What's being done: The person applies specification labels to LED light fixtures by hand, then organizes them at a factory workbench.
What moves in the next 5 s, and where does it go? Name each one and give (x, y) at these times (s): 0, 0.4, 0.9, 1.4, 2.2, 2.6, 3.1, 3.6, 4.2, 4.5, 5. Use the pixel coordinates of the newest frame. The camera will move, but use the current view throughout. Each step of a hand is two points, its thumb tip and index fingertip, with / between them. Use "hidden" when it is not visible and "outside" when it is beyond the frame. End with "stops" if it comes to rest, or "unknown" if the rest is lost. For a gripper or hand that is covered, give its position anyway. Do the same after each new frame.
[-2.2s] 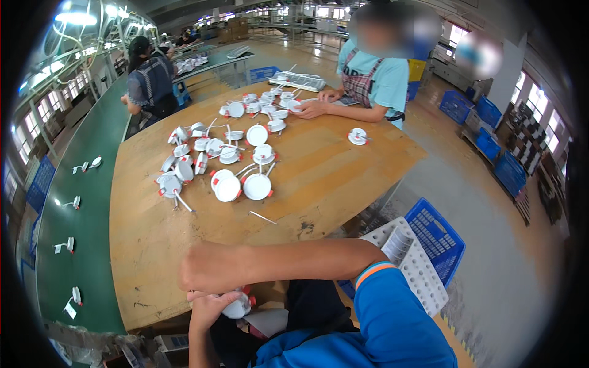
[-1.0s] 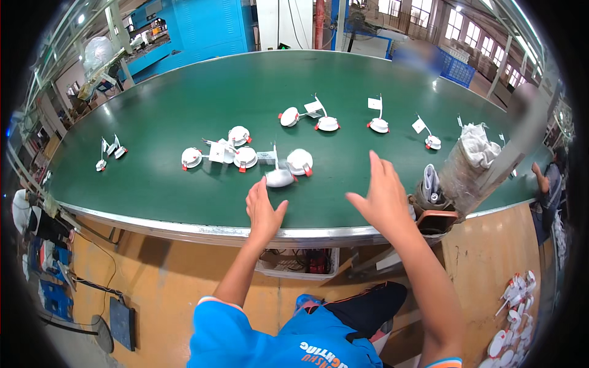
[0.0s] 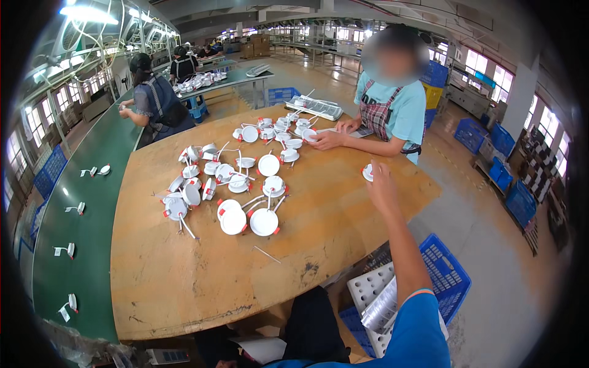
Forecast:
white round LED downlight with red clips: (369, 173) (370, 171) (373, 184) (230, 354) outside hidden hidden hidden hidden hidden hidden
left hand: (235, 366)/(235, 362) (232, 367)/(232, 363) (230, 364)/(230, 360) (218, 353)/(213, 337) (165, 331)/(170, 332) outside outside (250, 354)/(250, 353) outside outside outside
right hand: (370, 183)/(376, 162) (374, 172)/(373, 171) (374, 169)/(373, 169) (224, 343)/(218, 338) (238, 299)/(238, 295) (287, 309)/(285, 306) outside (381, 367)/(379, 367) (354, 350)/(351, 350) (348, 358)/(344, 359) (340, 363)/(338, 361)

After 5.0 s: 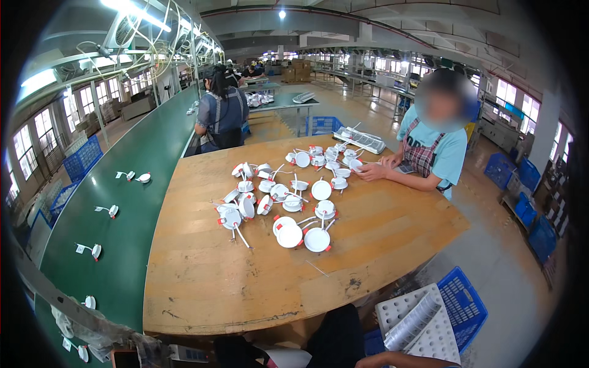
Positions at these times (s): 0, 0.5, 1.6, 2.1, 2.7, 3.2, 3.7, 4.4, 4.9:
left hand: outside (253, 367)/(250, 367) (250, 366)/(247, 365) (249, 365)/(246, 365) (247, 366)/(244, 365) (248, 367)/(245, 366) (248, 367)/(246, 366) outside outside
right hand: outside (341, 340)/(334, 341) (342, 340)/(332, 338) (338, 339)/(330, 338) (340, 337)/(332, 338) (340, 339)/(331, 338) (342, 337)/(335, 337) (324, 345)/(320, 343) (294, 361)/(306, 343)

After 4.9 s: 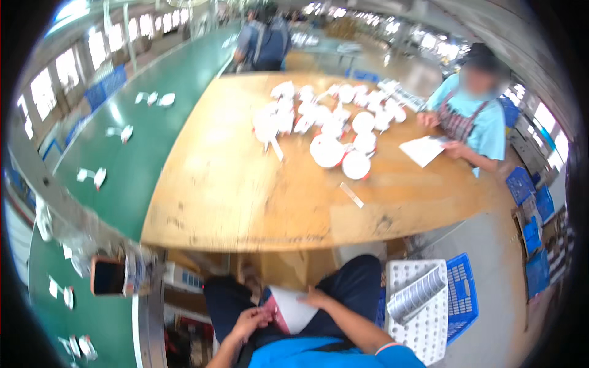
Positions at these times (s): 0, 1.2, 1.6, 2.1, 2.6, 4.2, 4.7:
white backing sheet of silver labels: (293, 308) (354, 276) (327, 273) (267, 284) (285, 274) (283, 290) (281, 293)
left hand: (267, 314)/(270, 312) (256, 270)/(265, 262) (297, 297)/(295, 285) (261, 302)/(265, 295) (269, 282)/(271, 275) (283, 308)/(283, 306) (284, 311)/(286, 310)
right hand: (295, 301)/(311, 284) (369, 289)/(369, 287) (349, 287)/(348, 283) (309, 304)/(309, 281) (313, 281)/(313, 272) (286, 302)/(284, 297) (288, 305)/(287, 305)

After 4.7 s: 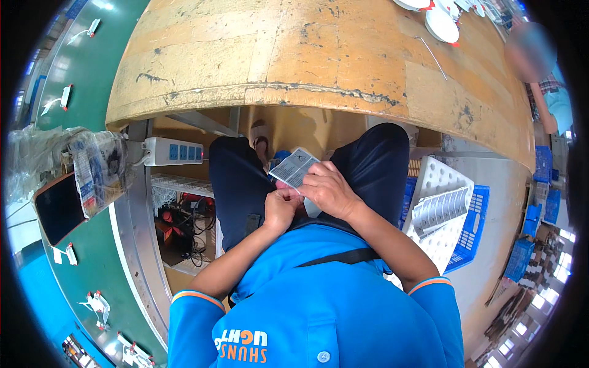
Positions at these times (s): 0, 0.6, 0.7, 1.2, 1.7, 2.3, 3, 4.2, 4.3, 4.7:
white round LED downlight with red clips: outside outside outside outside outside outside outside outside (356, 34) (347, 43)
white backing sheet of silver labels: (299, 175) (299, 174) (300, 174) (299, 174) (317, 172) (329, 174) stops
silver specification label: hidden hidden hidden hidden (327, 167) (403, 219) (434, 211) (416, 218) (402, 227) (429, 218)
left hand: (300, 198)/(302, 196) (304, 196)/(305, 195) (304, 197)/(304, 196) (303, 197)/(304, 197) (303, 198)/(303, 199) (299, 201)/(298, 194) (398, 21)/outside outside outside outside
right hand: (308, 193)/(307, 194) (309, 196)/(307, 192) (311, 196)/(310, 193) (309, 192)/(311, 193) (325, 171)/(326, 171) (430, 217)/(426, 212) (439, 224)/(441, 222) (428, 232)/(430, 229) (425, 238)/(427, 236) (442, 232)/(445, 232)

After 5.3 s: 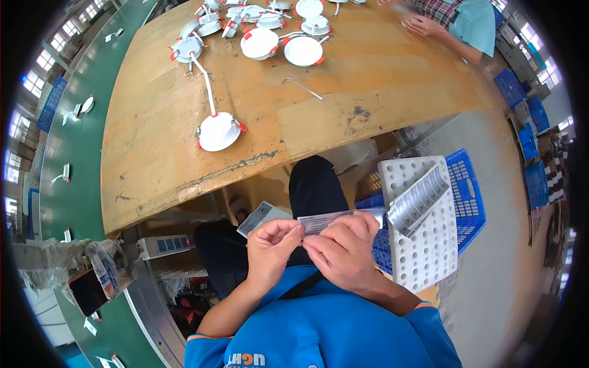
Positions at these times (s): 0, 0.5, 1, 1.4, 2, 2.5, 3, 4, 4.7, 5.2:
white round LED downlight with red clips: (219, 132) (219, 132) (219, 132) (219, 132) (219, 132) (219, 132) (219, 132) (291, 261) (316, 263) (316, 254)
silver specification label: (333, 222) (317, 231) (308, 247) (314, 273) (306, 250) (270, 205) (287, 202) (265, 321) (317, 226) (315, 216)
left hand: (300, 230)/(302, 225) (282, 233)/(282, 235) (223, 205)/(223, 191) (251, 177)/(255, 167) (312, 254)/(310, 245) (262, 209)/(263, 218) (283, 214)/(288, 206) (296, 236)/(296, 224) (320, 242)/(325, 237) (317, 235)/(321, 228)
right hand: (317, 244)/(316, 239) (345, 223)/(345, 204) (333, 238)/(337, 235) (335, 260)/(337, 255) (314, 255)/(322, 246) (339, 216)/(335, 191) (312, 214)/(317, 209) (305, 322)/(306, 318) (329, 224)/(328, 222) (329, 213)/(327, 214)

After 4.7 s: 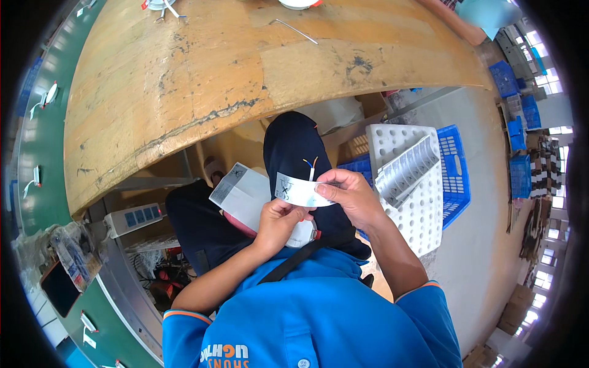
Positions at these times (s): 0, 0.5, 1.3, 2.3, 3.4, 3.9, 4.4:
white round LED downlight with red clips: (300, 233) (300, 222) (305, 222) (298, 234) (316, 210) (313, 204) (312, 205)
silver specification label: (304, 191) (300, 180) (305, 183) (293, 145) (317, 256) (319, 255) (309, 255)
left hand: (306, 209)/(311, 204) (302, 201)/(307, 193) (301, 202)/(304, 209) (311, 207)/(316, 195) (297, 173)/(311, 171) (304, 163)/(310, 163) (299, 161)/(309, 164)
right hand: (318, 189)/(316, 187) (317, 177)/(314, 178) (318, 179)/(314, 178) (303, 149)/(300, 144) (327, 237)/(327, 239) (320, 237)/(318, 237) (320, 238)/(316, 239)

